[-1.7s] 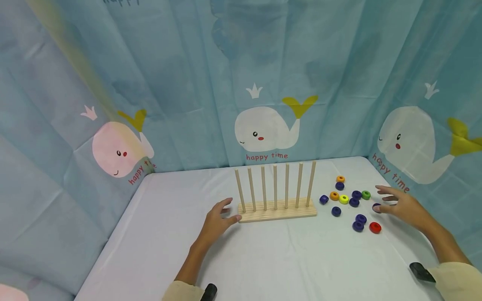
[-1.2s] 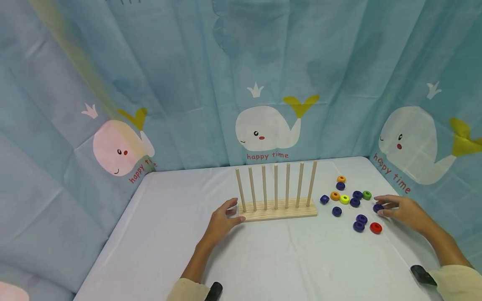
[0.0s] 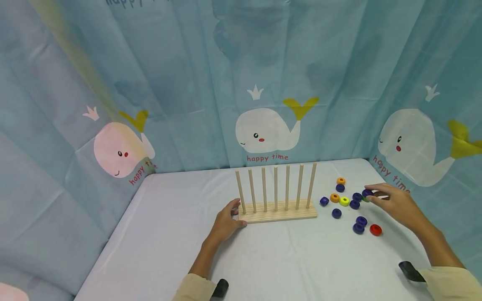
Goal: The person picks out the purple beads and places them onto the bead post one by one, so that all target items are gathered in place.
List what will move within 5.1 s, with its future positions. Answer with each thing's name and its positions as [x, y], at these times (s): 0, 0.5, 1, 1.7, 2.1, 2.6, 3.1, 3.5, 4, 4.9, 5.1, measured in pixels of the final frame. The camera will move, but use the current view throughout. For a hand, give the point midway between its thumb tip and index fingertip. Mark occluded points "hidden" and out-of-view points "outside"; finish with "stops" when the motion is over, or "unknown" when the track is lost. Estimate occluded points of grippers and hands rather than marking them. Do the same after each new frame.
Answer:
purple bead: [367, 193] [356, 188] [345, 181] [337, 174] [332, 171] [319, 168] [304, 168] [288, 167] [273, 167] [254, 168] [251, 169]
right hand: [365, 195] [355, 189] [344, 183] [336, 175] [331, 173] [318, 170] [301, 169] [286, 169] [270, 169] [249, 168] [247, 169]

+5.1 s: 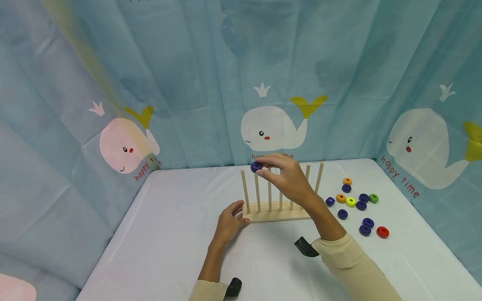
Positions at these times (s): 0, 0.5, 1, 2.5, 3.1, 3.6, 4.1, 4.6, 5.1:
purple bead: [256, 167] [249, 169] [244, 169] [249, 211] stops
right hand: [252, 168] [244, 169] [240, 170] [251, 165] [274, 167] [291, 171] [313, 172] [329, 171] [346, 169]

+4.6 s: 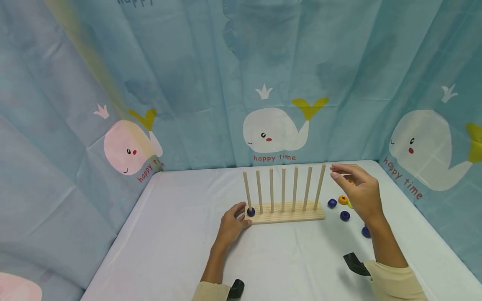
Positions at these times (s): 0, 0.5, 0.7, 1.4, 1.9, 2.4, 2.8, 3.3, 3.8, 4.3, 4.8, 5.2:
purple bead: [366, 199] [366, 199] [366, 199] [366, 199] [366, 199] [366, 199] [367, 199] [366, 200] [367, 201] [369, 193] [365, 190] [358, 185]
right hand: [331, 172] [348, 170] [356, 170] [370, 179] [369, 189] [369, 195] [368, 199] [366, 201] [366, 201] [369, 193] [364, 187] [357, 184]

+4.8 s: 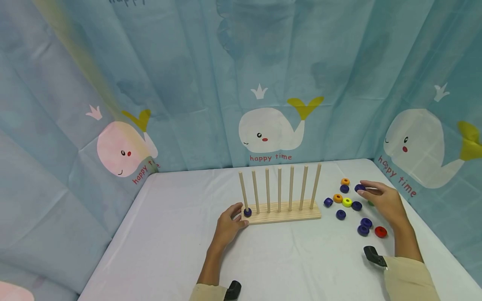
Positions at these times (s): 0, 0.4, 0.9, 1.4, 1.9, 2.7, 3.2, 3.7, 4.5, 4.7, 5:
purple bead: [360, 189] [354, 184] [351, 178] [346, 175] [341, 172] [329, 165] [314, 164] [304, 163] [288, 162] [281, 162] [273, 164]
right hand: [359, 186] [353, 183] [349, 177] [344, 175] [339, 172] [326, 166] [312, 164] [301, 165] [284, 163] [277, 164] [269, 166]

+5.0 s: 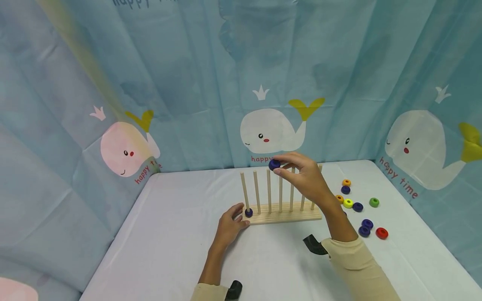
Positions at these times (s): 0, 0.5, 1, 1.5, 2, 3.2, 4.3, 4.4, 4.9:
purple bead: [274, 165] [264, 168] [254, 171] [248, 171] [244, 171] [248, 209] stops
right hand: [270, 167] [259, 169] [250, 172] [242, 173] [239, 173] [244, 171] [288, 171] [292, 173] [312, 177]

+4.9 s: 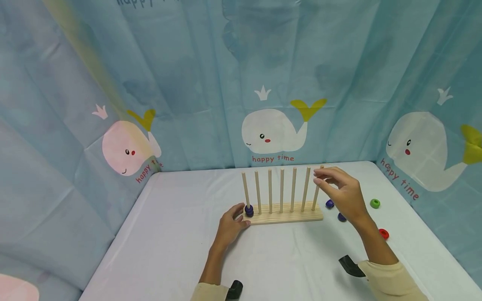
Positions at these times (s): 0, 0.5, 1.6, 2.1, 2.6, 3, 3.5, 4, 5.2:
purple bead: [359, 208] [359, 208] [359, 208] [359, 208] [359, 207] [359, 207] [359, 207] [361, 201] [347, 180]
right hand: [313, 178] [332, 182] [356, 188] [357, 195] [356, 201] [357, 206] [357, 208] [359, 201] [345, 180]

